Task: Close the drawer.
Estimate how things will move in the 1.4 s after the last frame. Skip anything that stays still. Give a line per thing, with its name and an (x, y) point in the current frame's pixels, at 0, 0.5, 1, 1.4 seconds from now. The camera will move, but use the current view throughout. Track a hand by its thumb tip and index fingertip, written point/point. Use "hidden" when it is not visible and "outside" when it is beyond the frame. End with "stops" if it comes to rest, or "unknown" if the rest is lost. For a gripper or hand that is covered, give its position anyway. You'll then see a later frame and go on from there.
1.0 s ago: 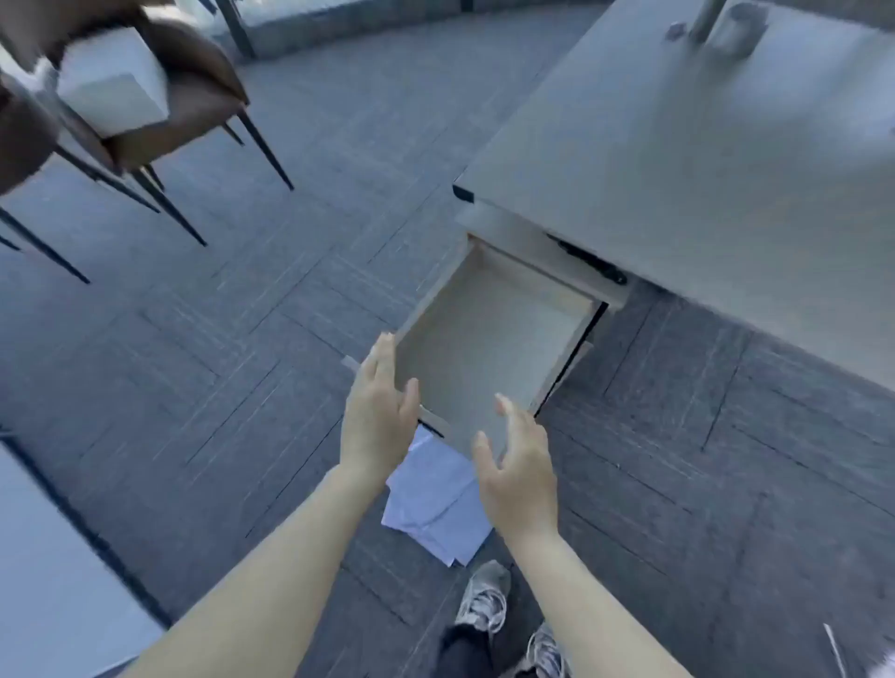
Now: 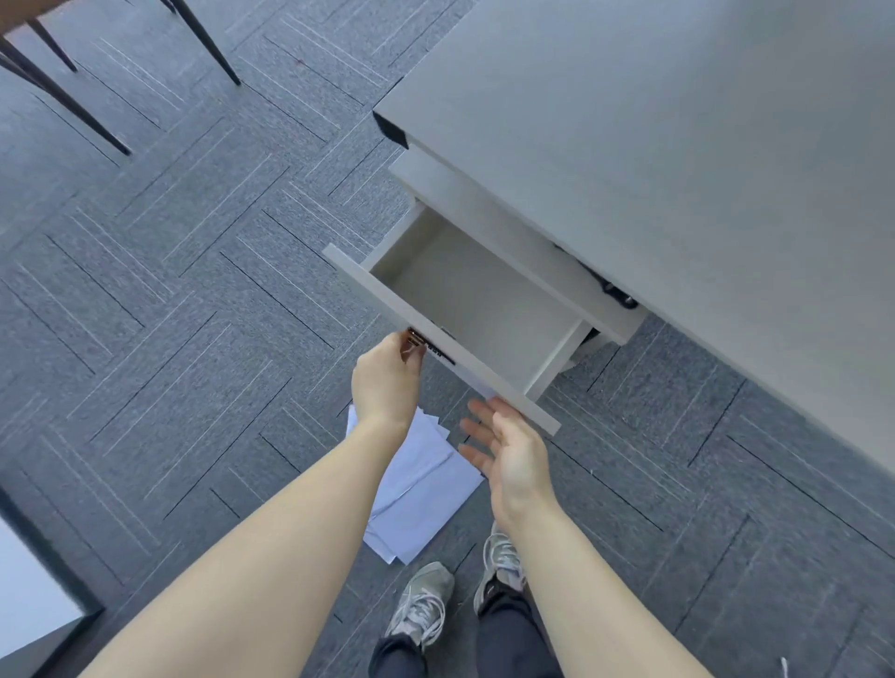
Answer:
light grey drawer with lock: (454, 319) (509, 281) (506, 278) (490, 279)
left hand: (418, 342)/(415, 344) (483, 263)/(474, 266) (479, 262)/(471, 288) (373, 373)/(381, 383)
right hand: (494, 414)/(482, 397) (559, 332)/(550, 315) (556, 330)/(549, 316) (503, 382)/(508, 368)

